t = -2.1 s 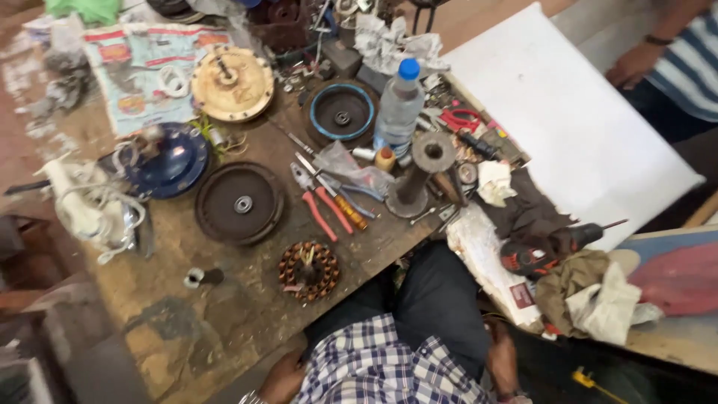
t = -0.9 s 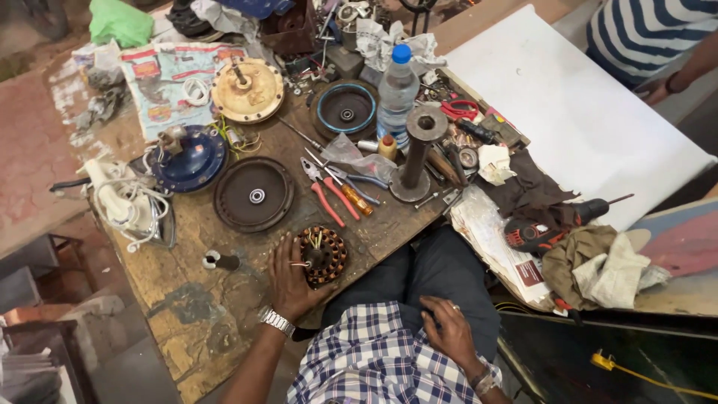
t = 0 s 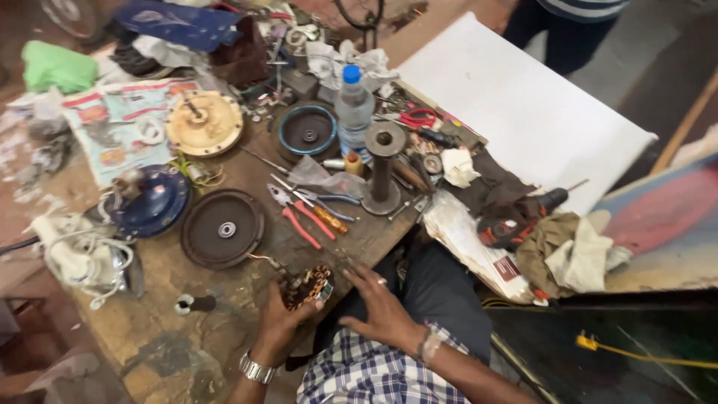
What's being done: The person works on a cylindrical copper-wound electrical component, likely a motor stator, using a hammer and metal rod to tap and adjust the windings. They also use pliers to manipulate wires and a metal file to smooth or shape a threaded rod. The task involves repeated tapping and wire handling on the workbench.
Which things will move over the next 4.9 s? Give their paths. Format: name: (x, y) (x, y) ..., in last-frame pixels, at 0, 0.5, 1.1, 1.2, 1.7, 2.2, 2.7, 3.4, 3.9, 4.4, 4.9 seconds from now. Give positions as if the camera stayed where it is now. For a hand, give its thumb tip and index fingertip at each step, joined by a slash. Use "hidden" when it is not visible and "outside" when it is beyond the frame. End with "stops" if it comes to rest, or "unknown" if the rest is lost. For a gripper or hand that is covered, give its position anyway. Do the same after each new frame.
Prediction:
copper-wound motor stator: (306, 288) (308, 292) (318, 267) (318, 266) (314, 265) (313, 262) (311, 264) (298, 261) (299, 259) (310, 206) (325, 201)
left hand: (318, 298)/(295, 274) (308, 280)/(295, 275) (287, 262)/(288, 253) (292, 261)/(294, 252) (300, 249)/(296, 244) (251, 258)/(255, 262) (312, 291)/(292, 266) (286, 274)/(270, 258) (294, 277)/(274, 258) (298, 230)/(278, 201) (310, 225)/(292, 189)
right hand: (344, 320)/(348, 268) (301, 325)/(319, 256) (312, 276)/(337, 230) (313, 275)/(337, 230) (306, 277)/(334, 228) (305, 274)/(334, 227) (305, 274)/(333, 228) (388, 276)/(396, 253) (390, 271)/(396, 251) (395, 269)/(401, 250) (398, 269)/(403, 251)

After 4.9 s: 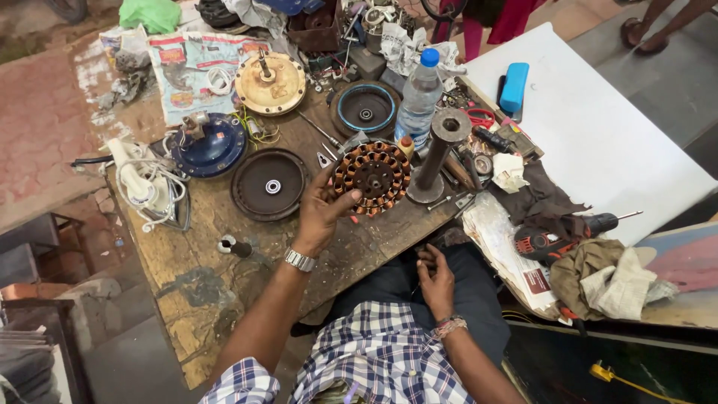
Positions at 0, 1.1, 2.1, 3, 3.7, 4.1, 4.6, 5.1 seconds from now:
copper-wound motor stator: (371, 177) (333, 237) stops
thin metal rod: hidden hidden hidden hidden (475, 227) (432, 231) (398, 250) (400, 249)
left hand: (356, 195)/(344, 159) (325, 249)/(314, 219) (398, 273)/(399, 244) (402, 261)/(402, 230) (406, 262)/(403, 231) (393, 237)/(397, 230) (399, 255)/(399, 240) (327, 231)/(318, 214)
right hand: (420, 263)/(429, 246) (417, 263)/(424, 247) (433, 228)/(435, 219) (463, 229)/(456, 214) (479, 228)/(484, 224) (474, 221)/(470, 213) (416, 258)/(409, 238) (406, 256)/(408, 247)

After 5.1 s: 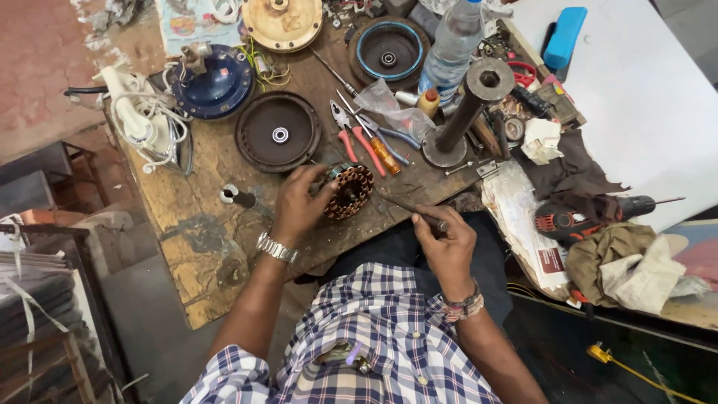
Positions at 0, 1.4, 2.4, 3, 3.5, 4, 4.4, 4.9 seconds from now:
copper-wound motor stator: (347, 191) (348, 193) (346, 193) (352, 186) (352, 183) (345, 185) (336, 167) (331, 160)
thin metal rod: (411, 210) (370, 205) (364, 197) (367, 197) (366, 194) (367, 192) (337, 132) (327, 126)
left hand: (334, 184)/(325, 165) (341, 180)/(340, 158) (338, 176)/(342, 158) (359, 205)/(360, 164) (358, 199)/(358, 161) (355, 191)/(351, 157) (339, 156)/(330, 130) (339, 140)/(329, 126)
right hand: (416, 217)/(419, 208) (380, 223)/(371, 206) (376, 217)/(364, 196) (372, 214)/(364, 197) (376, 215)/(364, 195) (469, 175)/(481, 157) (477, 139)/(479, 128) (493, 141)/(505, 116)

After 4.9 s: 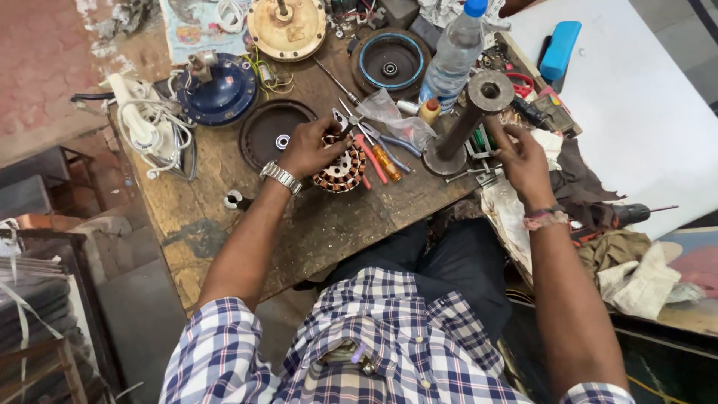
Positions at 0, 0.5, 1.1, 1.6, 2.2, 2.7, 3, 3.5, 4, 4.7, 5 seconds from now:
copper-wound motor stator: (338, 164) (320, 136) (331, 131) (337, 134) (343, 138) (322, 152) (336, 164) (343, 161) (359, 172) (367, 195) (362, 197)
thin metal rod: (335, 130) (291, 90) (289, 98) (297, 109) (305, 108) (291, 110) (300, 114) (323, 126) (368, 150) (372, 166) (367, 169)
wooden-handled ball-peen hammer: (500, 137) (549, 184) (429, 205) (422, 187) (422, 187) (422, 187) (422, 187) (422, 200) (456, 199) (452, 186) (443, 188)
left hand: (347, 144)/(338, 130) (313, 106)/(305, 119) (311, 105)/(322, 118) (322, 111)/(337, 118) (330, 112)/(352, 117) (306, 118)/(337, 112) (328, 126)/(346, 126) (340, 137)/(336, 132) (364, 165)/(356, 153) (372, 181)/(365, 174) (371, 180)/(363, 170)
right hand: (496, 148)/(508, 125) (532, 215)/(550, 195) (425, 224)/(436, 213) (396, 191)/(404, 166) (405, 189)/(408, 180) (391, 206)/(389, 201) (395, 204)/(398, 199) (427, 232)/(434, 204) (446, 242)/(460, 205) (442, 223)/(469, 170) (441, 230)/(453, 178)

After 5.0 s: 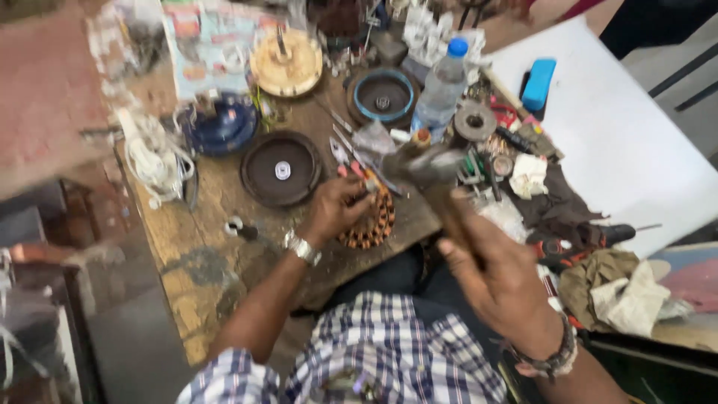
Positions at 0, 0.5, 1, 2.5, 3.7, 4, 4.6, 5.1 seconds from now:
copper-wound motor stator: (365, 218) (368, 227) (368, 224) (361, 209) (342, 168) (343, 167) (335, 186) (340, 190)
thin metal rod: (369, 191) (371, 201) (379, 200) (360, 182) (295, 148) (292, 147) (288, 155) (288, 155)
wooden-handled ball-peen hammer: (445, 208) (428, 214) (433, 212) (426, 212) (425, 233) stops
left hand: (373, 201)/(365, 191) (371, 205)/(365, 197) (373, 203)/(367, 193) (364, 189)/(359, 185) (318, 144)/(327, 142) (316, 144)/(325, 145) (312, 156)/(318, 160) (322, 161)/(326, 164)
right hand: (444, 248)/(454, 198) (429, 256)/(432, 204) (442, 256)/(445, 207) (430, 245)/(438, 202) (445, 257)/(429, 231) stops

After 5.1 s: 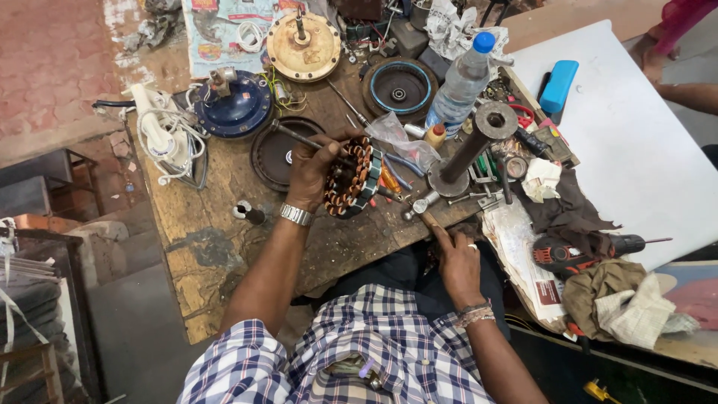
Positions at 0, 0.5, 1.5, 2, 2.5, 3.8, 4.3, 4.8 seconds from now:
copper-wound motor stator: (353, 176) (353, 176) (368, 206) (370, 222) (359, 218) (371, 203) (363, 207) (346, 218)
thin metal rod: (303, 138) (304, 139) (350, 174) (378, 199) (369, 198) hidden hidden hidden
wooden-handled ball-peen hammer: (433, 226) (433, 226) (441, 228) (445, 229) (445, 229) (445, 229) (451, 218) (456, 221)
left hand: (337, 146)/(341, 149) (336, 144)/(337, 146) (365, 183)/(364, 174) (373, 206)/(374, 190) (358, 215)/(346, 178) (360, 229)/(363, 203) (351, 222)/(353, 202) (317, 236)/(327, 221)
right hand: (448, 250)/(437, 224) (446, 249)/(437, 225) (380, 207)/(391, 168) (373, 205)/(375, 194) (369, 205)/(371, 191) (471, 206)/(484, 185) (458, 232)/(450, 212) (376, 200)/(380, 180)

